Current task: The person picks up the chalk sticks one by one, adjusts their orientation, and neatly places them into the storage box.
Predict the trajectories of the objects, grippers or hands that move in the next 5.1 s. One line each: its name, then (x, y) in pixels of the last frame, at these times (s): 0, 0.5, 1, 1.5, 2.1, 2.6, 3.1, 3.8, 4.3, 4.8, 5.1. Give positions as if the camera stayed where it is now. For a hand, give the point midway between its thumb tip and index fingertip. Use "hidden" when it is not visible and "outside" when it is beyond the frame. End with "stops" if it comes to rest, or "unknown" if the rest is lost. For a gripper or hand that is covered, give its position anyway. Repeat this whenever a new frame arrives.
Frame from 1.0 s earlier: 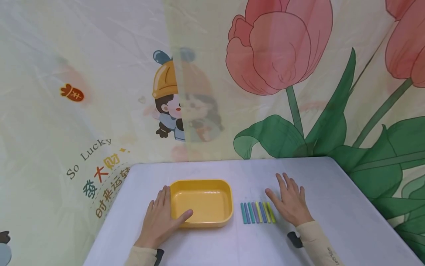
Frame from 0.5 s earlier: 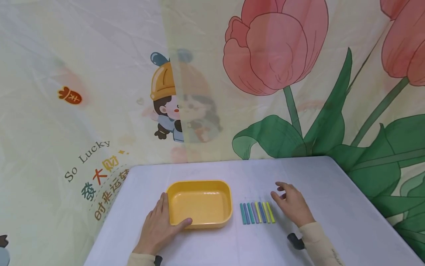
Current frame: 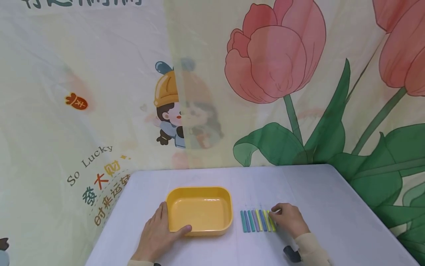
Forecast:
bright yellow-green chalk stick: (272, 221) (272, 220) (271, 216) (267, 212) (245, 203) (220, 198) (199, 201) (185, 207) (185, 212) stops
right hand: (271, 215) (271, 219) (271, 216) (267, 211) (244, 200) (220, 195) (198, 199) (183, 205) (183, 212) stops

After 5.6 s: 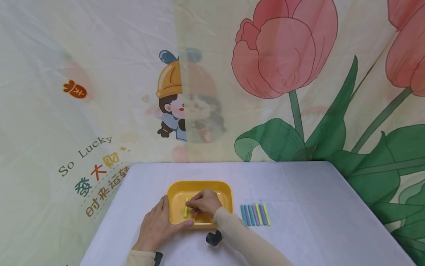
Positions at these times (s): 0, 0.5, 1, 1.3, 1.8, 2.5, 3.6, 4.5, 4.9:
pale yellow chalk stick: (267, 215) (267, 215) (267, 215) (267, 215) (267, 215) (267, 215) (266, 211) (257, 206) (249, 203)
right hand: (186, 206) (194, 202) (225, 196) (251, 194) (266, 206) (265, 211) (266, 208) (256, 201) (248, 198)

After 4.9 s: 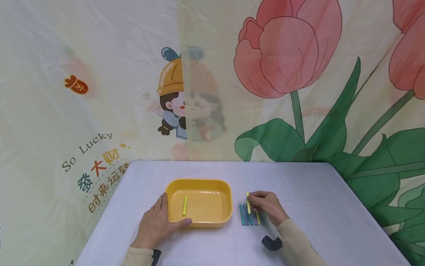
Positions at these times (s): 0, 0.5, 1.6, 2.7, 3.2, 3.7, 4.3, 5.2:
pale yellow chalk stick: (248, 202) (239, 197) (211, 185) (193, 199) (190, 204) stops
right hand: (247, 198) (238, 192) (210, 179) (191, 195) (188, 201) (188, 202) (187, 204) (197, 203)

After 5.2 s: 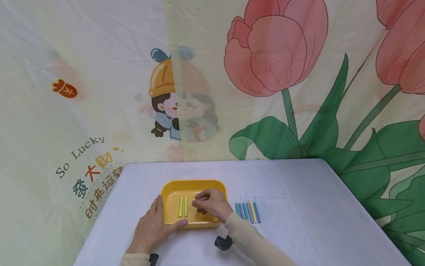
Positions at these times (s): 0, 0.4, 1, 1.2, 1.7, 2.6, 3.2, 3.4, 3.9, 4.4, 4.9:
right hand: (191, 203) (196, 202) (212, 197) (219, 194) (239, 194) (256, 207) stops

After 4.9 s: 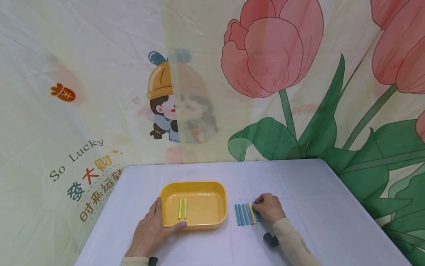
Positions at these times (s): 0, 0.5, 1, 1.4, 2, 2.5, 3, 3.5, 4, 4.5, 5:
blue chalk stick: (256, 212) (256, 212) (256, 211) (255, 209) (243, 204) (231, 204) (223, 195) (208, 188) (199, 194) (194, 200) (190, 205)
right hand: (254, 207) (254, 207) (254, 206) (253, 204) (240, 198) (227, 197) (221, 187) (206, 182) (197, 187) (192, 193) (188, 198)

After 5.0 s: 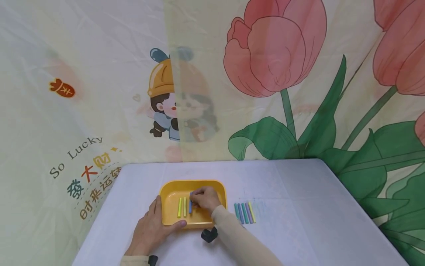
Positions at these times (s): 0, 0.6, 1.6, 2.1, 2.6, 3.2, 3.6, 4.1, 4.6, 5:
right hand: (189, 197) (186, 202) (189, 203) (193, 202) (205, 201) (221, 200) (241, 196) (252, 206) stops

